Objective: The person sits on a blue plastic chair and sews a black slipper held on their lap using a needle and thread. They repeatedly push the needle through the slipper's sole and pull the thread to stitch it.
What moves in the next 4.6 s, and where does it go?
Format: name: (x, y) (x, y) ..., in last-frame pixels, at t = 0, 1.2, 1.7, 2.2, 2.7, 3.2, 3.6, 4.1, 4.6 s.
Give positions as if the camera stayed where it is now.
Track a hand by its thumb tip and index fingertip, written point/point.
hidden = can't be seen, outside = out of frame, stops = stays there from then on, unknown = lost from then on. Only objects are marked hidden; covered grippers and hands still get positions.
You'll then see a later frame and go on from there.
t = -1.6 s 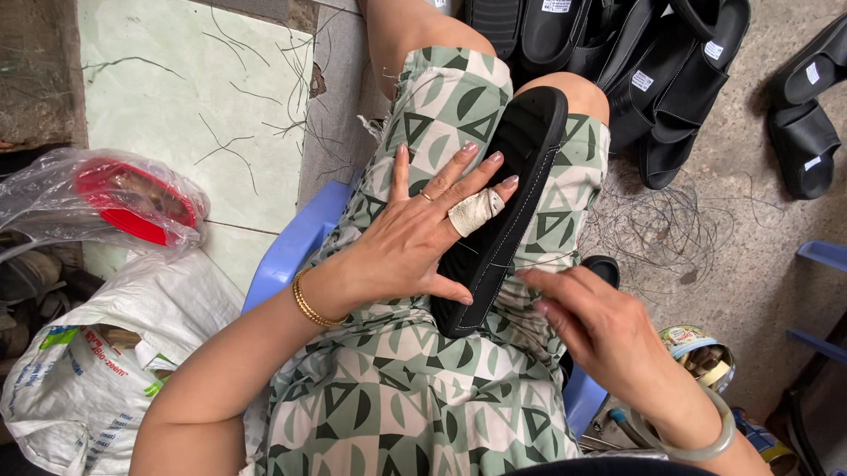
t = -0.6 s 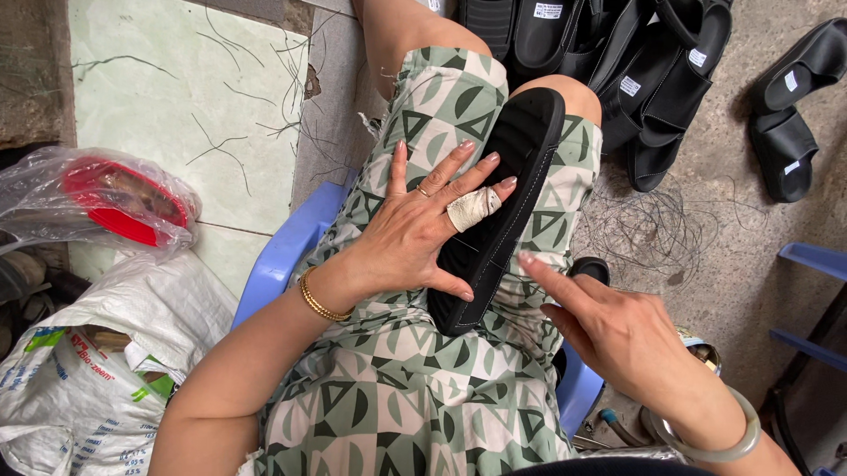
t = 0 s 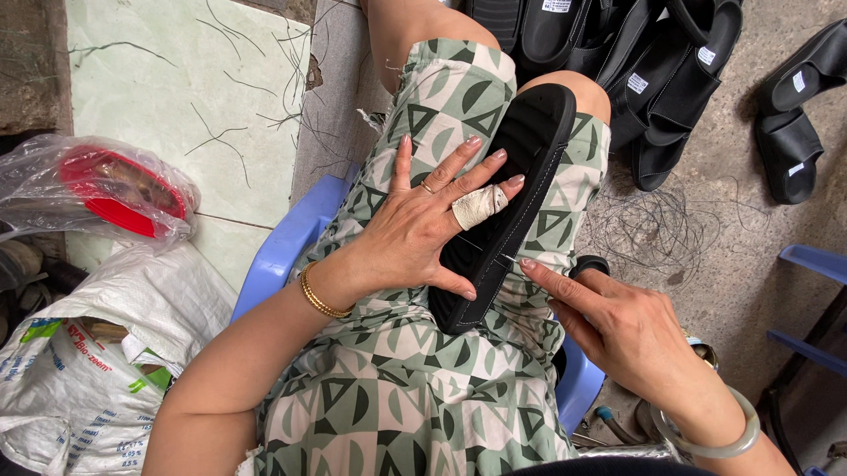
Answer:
black slipper with stitched sole: (510, 214) (510, 210) (510, 210) (503, 204) (516, 198) (513, 208) (502, 206) stops
wooden-handled stitching needle: (537, 268) (533, 267) (532, 267) (527, 262) (522, 265) (547, 275) (605, 276) (688, 258) (652, 319)
thin dark sewing thread: (472, 243) (472, 243) (472, 243) (472, 243) (473, 247) (478, 249) (464, 237) (460, 228) (447, 216)
left hand: (472, 304)/(516, 184) (471, 304)/(516, 184) (471, 306)/(516, 185) (470, 297)/(523, 188) (466, 304)/(456, 297) (461, 264)/(471, 213) (422, 237)/(416, 225) (389, 184)/(371, 178) (321, 24)/(321, 58)
right hand: (556, 306)/(531, 262) (556, 304)/(528, 260) (556, 306)/(529, 258) (532, 285)/(513, 254) (515, 286)/(529, 262) (564, 298)/(555, 238) (576, 302)/(575, 304) (661, 244)/(646, 255) (653, 289)/(652, 314)

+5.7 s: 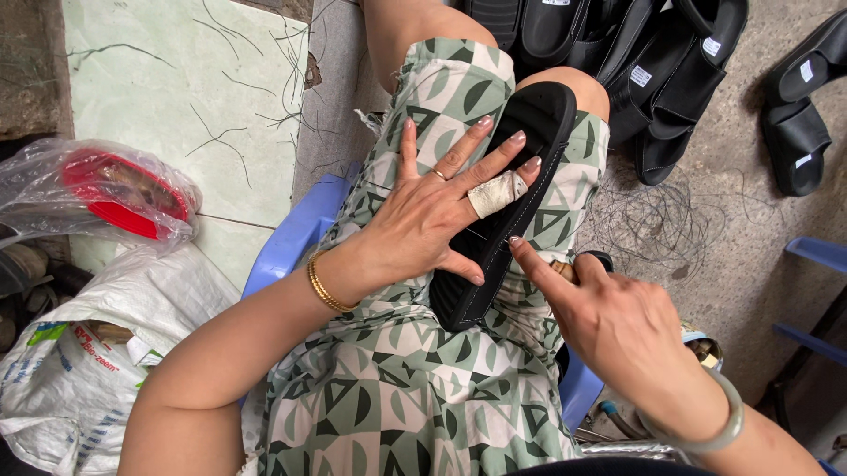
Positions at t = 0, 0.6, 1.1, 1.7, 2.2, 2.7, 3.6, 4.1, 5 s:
wooden-handled stitching needle: (559, 267) (534, 255) (547, 261) (580, 277) (704, 307) (690, 261) (580, 266) (526, 252) (678, 302)
thin dark sewing thread: (474, 234) (480, 236) (480, 235) (472, 227) (467, 213) (465, 216) (482, 231) (482, 231) (544, 247)
left hand: (475, 287)/(534, 172) (459, 285)/(447, 277) (457, 244)/(466, 197) (406, 205)/(398, 198) (289, 11)/(300, 48) (335, 115)/(320, 61) (481, 286)/(538, 169) (484, 279)/(533, 170) (488, 260)/(454, 240)
right hand: (551, 288)/(521, 244) (525, 273)/(534, 222) (552, 279)/(544, 225) (554, 268)/(545, 266) (743, 285)/(734, 313) (665, 269)/(678, 234) (565, 295)/(533, 237) (527, 268)/(531, 241) (644, 309)/(631, 238)

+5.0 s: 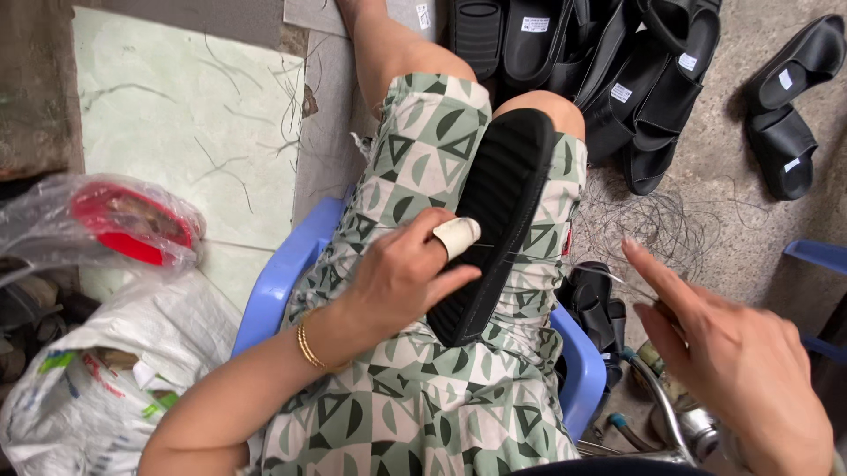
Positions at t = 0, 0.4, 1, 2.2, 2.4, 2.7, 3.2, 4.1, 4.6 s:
black slipper with stitched sole: (500, 222) (500, 222) (500, 222) (498, 255) (497, 244) (498, 243) (499, 245) (507, 228) (508, 235)
wooden-handled stitching needle: (659, 305) (569, 274) (690, 320) (557, 231) (591, 300) (557, 296) (563, 295) (529, 289) (561, 300)
thin dark sewing thread: (529, 257) (463, 245) (456, 216) (459, 252) (459, 257) (471, 264) (471, 264) (469, 277) (485, 259)
left hand: (475, 271)/(442, 253) (428, 242)/(404, 246) (323, 98)/(332, 99) (482, 314)/(463, 240) (353, 237)/(333, 238) (461, 296)/(492, 193) (475, 306)/(530, 196) (468, 342)/(463, 325) (479, 287)/(469, 237)
right hand: (628, 314)/(612, 245) (533, 275)/(539, 255) (746, 299)/(724, 320) (525, 232)/(565, 163) (577, 297)/(571, 256) (549, 318)/(523, 270) (549, 317)/(522, 267) (524, 295)/(526, 245) (564, 313)/(555, 250)

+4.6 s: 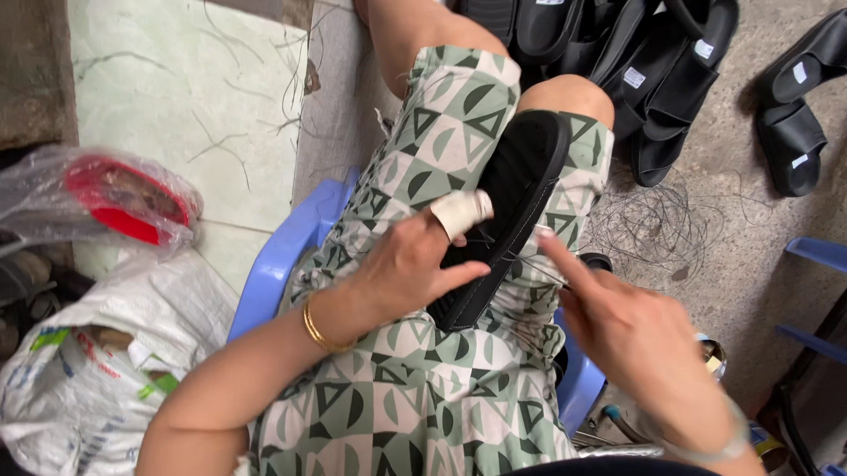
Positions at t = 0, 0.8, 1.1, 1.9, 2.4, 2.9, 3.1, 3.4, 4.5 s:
black slipper with stitched sole: (511, 218) (494, 227) (494, 227) (501, 225) (501, 226) (496, 229) (501, 220) (501, 217) (503, 226)
wooden-handled stitching needle: (564, 284) (607, 279) (664, 333) (560, 268) (573, 270) (529, 254) (544, 263) (536, 265) (618, 287)
thin dark sewing thread: (487, 243) (464, 235) (463, 222) (482, 232) (482, 232) (482, 232) (476, 240) (492, 235) (474, 232)
left hand: (481, 272)/(471, 220) (420, 215)/(416, 209) (347, 73)/(353, 103) (475, 290)/(526, 172) (479, 288)/(530, 176) (486, 285)/(533, 173) (463, 254)/(462, 232) (472, 261)/(477, 249) (428, 225)/(427, 203)
right hand: (567, 298)/(558, 234) (592, 248)/(589, 252) (723, 317)/(702, 341) (552, 291)/(528, 242) (551, 294)/(534, 234) (518, 268)/(535, 211) (533, 272)/(539, 222) (526, 267)/(529, 213) (590, 296)/(579, 294)

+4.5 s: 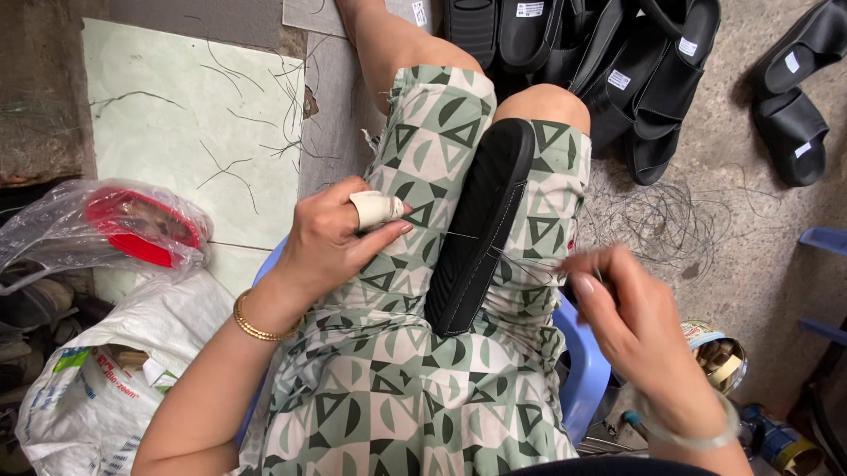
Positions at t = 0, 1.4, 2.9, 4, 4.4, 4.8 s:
wooden-handled stitching needle: (597, 279) (551, 268) (514, 254) (578, 271) (575, 299) (582, 276)
thin dark sewing thread: (453, 233) (461, 228) (466, 227) (468, 228) (434, 188) (454, 217)
left hand: (410, 229)/(408, 207) (463, 272)/(481, 158) (455, 232)/(443, 224) (422, 209)/(425, 196) (336, 41)/(332, 67) (411, 189)/(409, 111)
right hand: (570, 289)/(561, 288) (545, 291)/(521, 240) (513, 261)/(504, 212) (537, 267)/(542, 273) (600, 253)/(607, 287) (575, 278)/(567, 228)

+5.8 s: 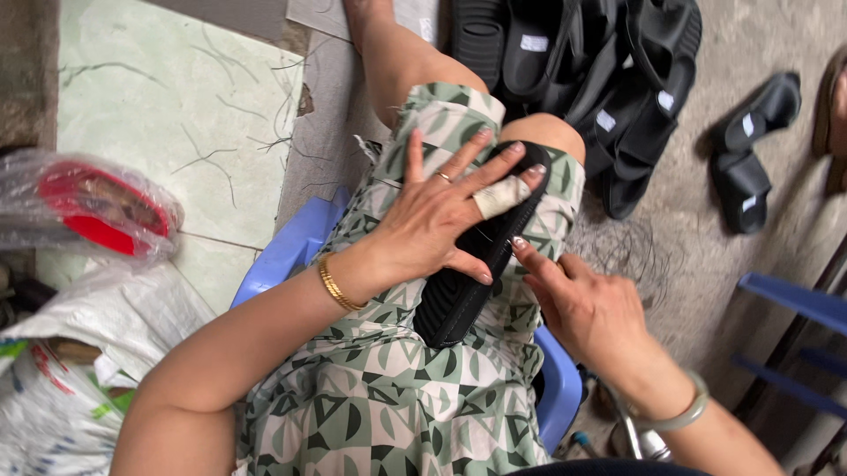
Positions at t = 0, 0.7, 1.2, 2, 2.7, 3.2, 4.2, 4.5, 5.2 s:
black slipper with stitched sole: (484, 245) (497, 238) (502, 238) (502, 238) (502, 238) (495, 243) (499, 236) (497, 242) (507, 239)
wooden-handled stitching needle: (553, 268) (531, 259) (659, 309) (665, 279) (573, 281) (570, 271) (544, 254) (534, 253) (636, 288)
thin dark sewing thread: (489, 232) (501, 234) (492, 237) (490, 204) (482, 230) (482, 230) (495, 237) (497, 222) (491, 230)
left hand: (485, 285)/(534, 178) (483, 269)/(497, 256) (480, 256)/(481, 210) (387, 92)/(392, 120) (471, 232)/(499, 136) (497, 273)/(539, 156) (475, 248)/(444, 255) (478, 229)/(490, 200) (463, 233)/(463, 208)
right hand: (527, 280)/(525, 243) (529, 275)/(530, 223) (629, 318)/(628, 266) (677, 264)/(665, 284) (568, 293)/(555, 242) (562, 287)/(534, 236) (535, 265)/(549, 220) (533, 262)/(537, 218) (585, 283)/(596, 293)

